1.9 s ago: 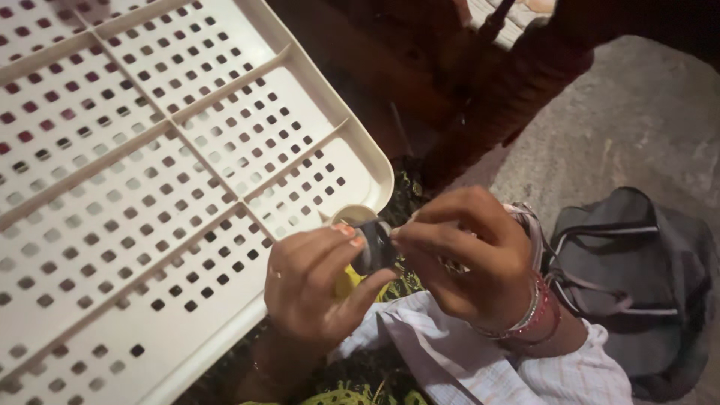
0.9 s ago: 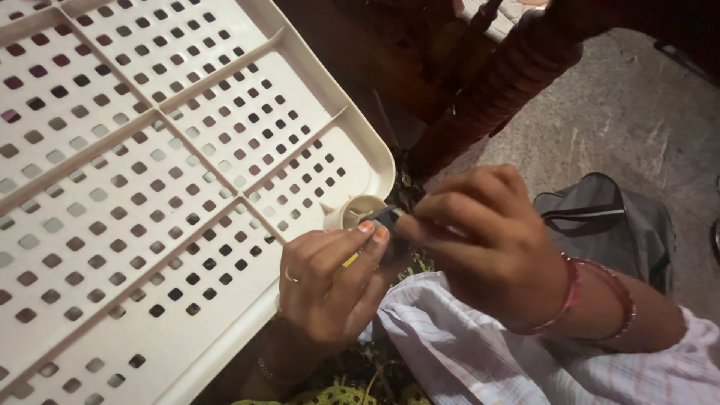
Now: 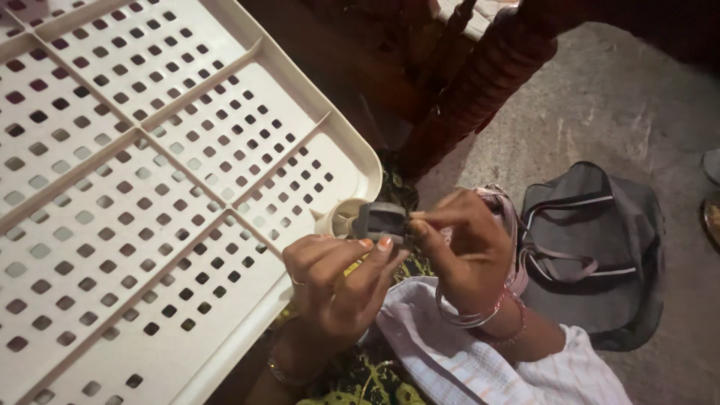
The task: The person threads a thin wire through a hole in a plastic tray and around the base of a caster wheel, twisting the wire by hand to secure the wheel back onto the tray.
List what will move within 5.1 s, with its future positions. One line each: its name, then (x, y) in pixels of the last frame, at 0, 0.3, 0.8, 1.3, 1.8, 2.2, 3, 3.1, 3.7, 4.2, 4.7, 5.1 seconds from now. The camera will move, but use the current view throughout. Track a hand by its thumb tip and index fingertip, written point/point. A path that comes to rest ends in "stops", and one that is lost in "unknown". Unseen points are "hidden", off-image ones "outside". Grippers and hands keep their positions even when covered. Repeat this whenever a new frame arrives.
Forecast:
white perforated plastic tray: (141, 191) (141, 191) (141, 191) (141, 191) (141, 191) (141, 191) (141, 191) (141, 191) (26, 282) outside outside (40, 299)
dark gray caster wheel: (381, 223) (375, 221) (366, 221) (371, 222) (369, 216) (370, 212) (363, 216) (352, 212) (321, 159) (295, 116) (242, 150) (242, 150)
thin metal wire: (407, 216) (394, 207) (383, 208) (420, 208) (381, 195) (381, 192) (420, 203) (436, 210) (514, 284) (598, 353) (389, 273) (420, 187)
left hand: (398, 254)/(385, 242) (395, 251)/(387, 247) (384, 248)/(388, 237) (378, 251)/(389, 242) (377, 248)/(391, 236) (376, 251)/(391, 236) (358, 247)/(360, 235) (324, 239)/(342, 226) (296, 170)/(290, 167) (280, 119)/(278, 110) (190, 104)/(213, 114) (305, 386)/(319, 370)
right hand: (414, 227)/(418, 218) (410, 209)/(407, 205) (390, 218)/(391, 215) (432, 216)/(439, 215) (392, 202)/(394, 199) (391, 199)/(394, 193) (435, 204)/(438, 201) (450, 207)/(457, 203) (526, 291)/(536, 289) (607, 349)/(633, 366) (435, 265)/(441, 264) (464, 156)/(462, 148)

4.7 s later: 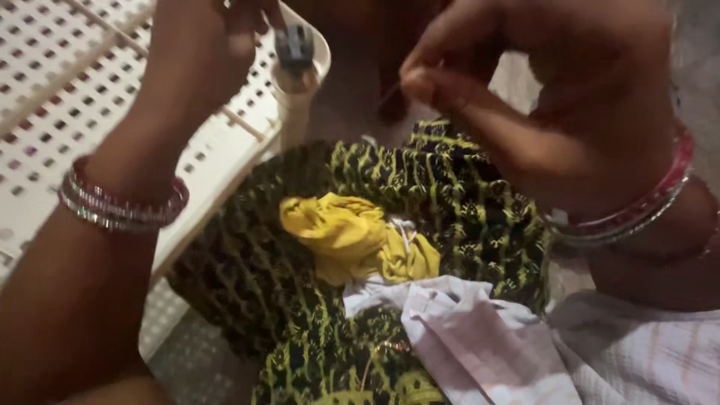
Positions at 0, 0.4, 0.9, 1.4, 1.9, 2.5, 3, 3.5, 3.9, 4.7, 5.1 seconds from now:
white perforated plastic tray: (73, 107) (146, 134) (167, 189) (167, 202) (158, 203) (120, 114) stops
dark gray caster wheel: (295, 47) (295, 47) (362, 110) (326, 188) (297, 209) (314, 124) (328, 145) (331, 151) (332, 141) (332, 146) (329, 140)
thin metal wire: (390, 91) (437, 27) outside outside outside (391, 92) hidden hidden hidden hidden hidden
left hand: (252, 1)/(269, 8) (336, 257)/(349, 245) (308, 262)/(305, 242) (301, 251)/(294, 237) (305, 249)/(297, 237) (292, 233)/(285, 172) (322, 172)/(327, 131) (321, 170)/(326, 134) (320, 167)/(326, 125) stops
right hand: (438, 85)/(441, 77) outside outside outside outside (398, 88)/(408, 84) (359, 166)/(358, 140) (368, 166)/(349, 141) (355, 181)/(344, 149) (348, 167)/(350, 146) (350, 166)/(349, 140)

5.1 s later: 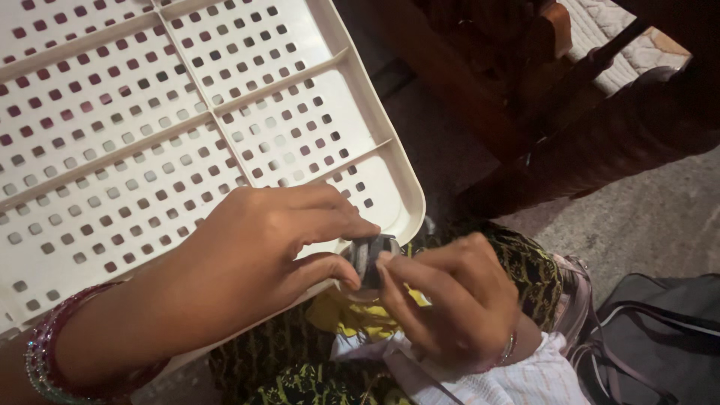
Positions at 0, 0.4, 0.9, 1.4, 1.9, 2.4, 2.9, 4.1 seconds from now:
thin metal wire: hidden hidden hidden hidden hidden hidden (389, 249) (372, 279)
right hand: (382, 273)/(391, 259) (388, 275)/(390, 253) (397, 275)/(396, 256) (385, 261)/(386, 241) (387, 268)/(386, 257) (381, 257)/(377, 247) (396, 263)/(392, 249) (383, 274)/(370, 274)

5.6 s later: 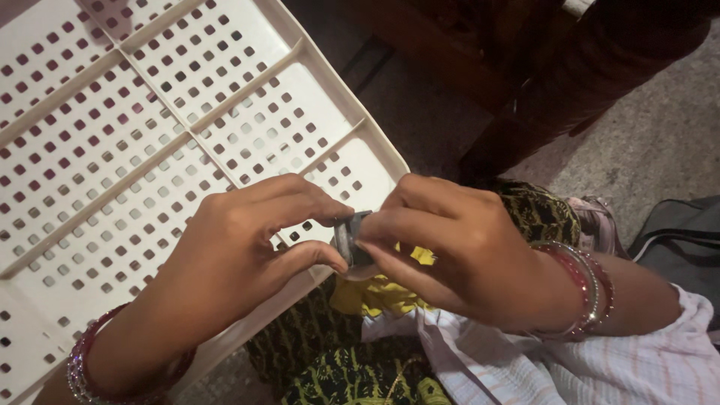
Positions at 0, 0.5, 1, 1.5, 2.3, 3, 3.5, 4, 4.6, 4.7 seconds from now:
dark gray caster wheel: (356, 240) (354, 238) (345, 238) (340, 237) (338, 232) (324, 242) (322, 252) (345, 280) (312, 272) (312, 272)
thin metal wire: hidden hidden (393, 216) (490, 204) (476, 195) (491, 174) (477, 183) (482, 181) (485, 163) (481, 161)
left hand: (346, 266)/(346, 218) (343, 264)/(346, 216) (347, 282)/(331, 234) (322, 284)/(329, 271) (341, 240)/(330, 247) (303, 248)/(308, 248) (260, 302)/(303, 266) (350, 269)/(358, 279) (249, 369)/(285, 384) outside
right hand: (371, 258)/(366, 229) (364, 243)/(362, 249) (416, 233)/(416, 221) (507, 192)/(511, 201) (495, 191)/(505, 185) (513, 169)/(525, 168) (494, 176)/(504, 173) (500, 174)/(512, 171) (502, 157)/(511, 167) (498, 156)/(506, 164)

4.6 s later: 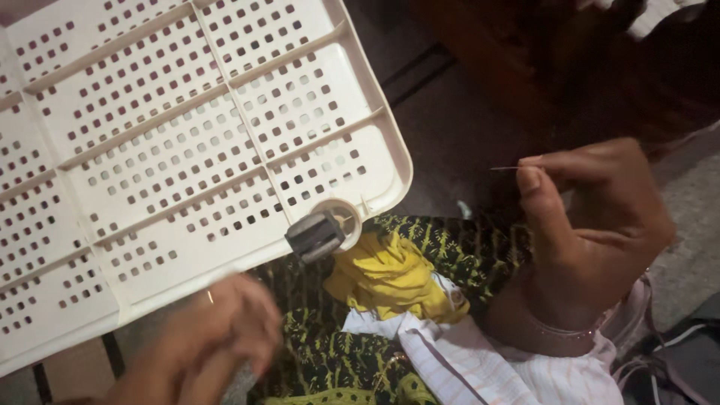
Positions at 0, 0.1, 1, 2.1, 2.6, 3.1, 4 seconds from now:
white perforated plastic tray: (171, 135) (171, 135) (211, 156) (205, 125) stops
dark gray caster wheel: (315, 236) (315, 236) (300, 228) (333, 214) (340, 236) (362, 235) (359, 244)
thin metal wire: (506, 169) (503, 166) (488, 161) (384, 209) (392, 204) (404, 230) hidden
left hand: (236, 303)/(262, 327) (266, 382)/(260, 399) (291, 239)/(289, 224) (271, 297)/(275, 265) (314, 257)/(346, 207) (362, 281)/(344, 207) (370, 281)/(338, 219)
right hand: (526, 165)/(533, 178) (522, 164)/(529, 175) (506, 163)/(514, 170) (395, 216)/(398, 202) (406, 205)/(412, 192) (423, 234)/(425, 219) (375, 274)/(367, 247)

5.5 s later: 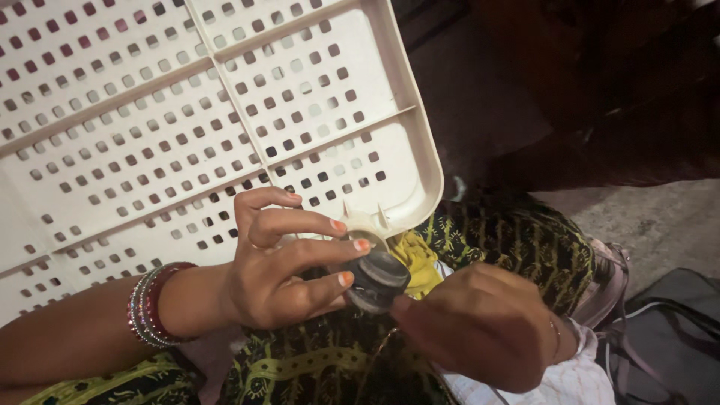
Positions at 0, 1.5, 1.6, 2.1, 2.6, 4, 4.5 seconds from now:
left hand: (371, 308)/(354, 277) (365, 287)/(357, 295) (362, 284)/(354, 294) (368, 283)/(352, 297) (365, 286)/(347, 298) stops
right hand: (399, 310)/(404, 305) (387, 309)/(390, 317) (392, 306)/(408, 302) (393, 310)/(401, 315) (399, 312)/(436, 300) (387, 306)/(404, 303) (384, 308)/(398, 314)

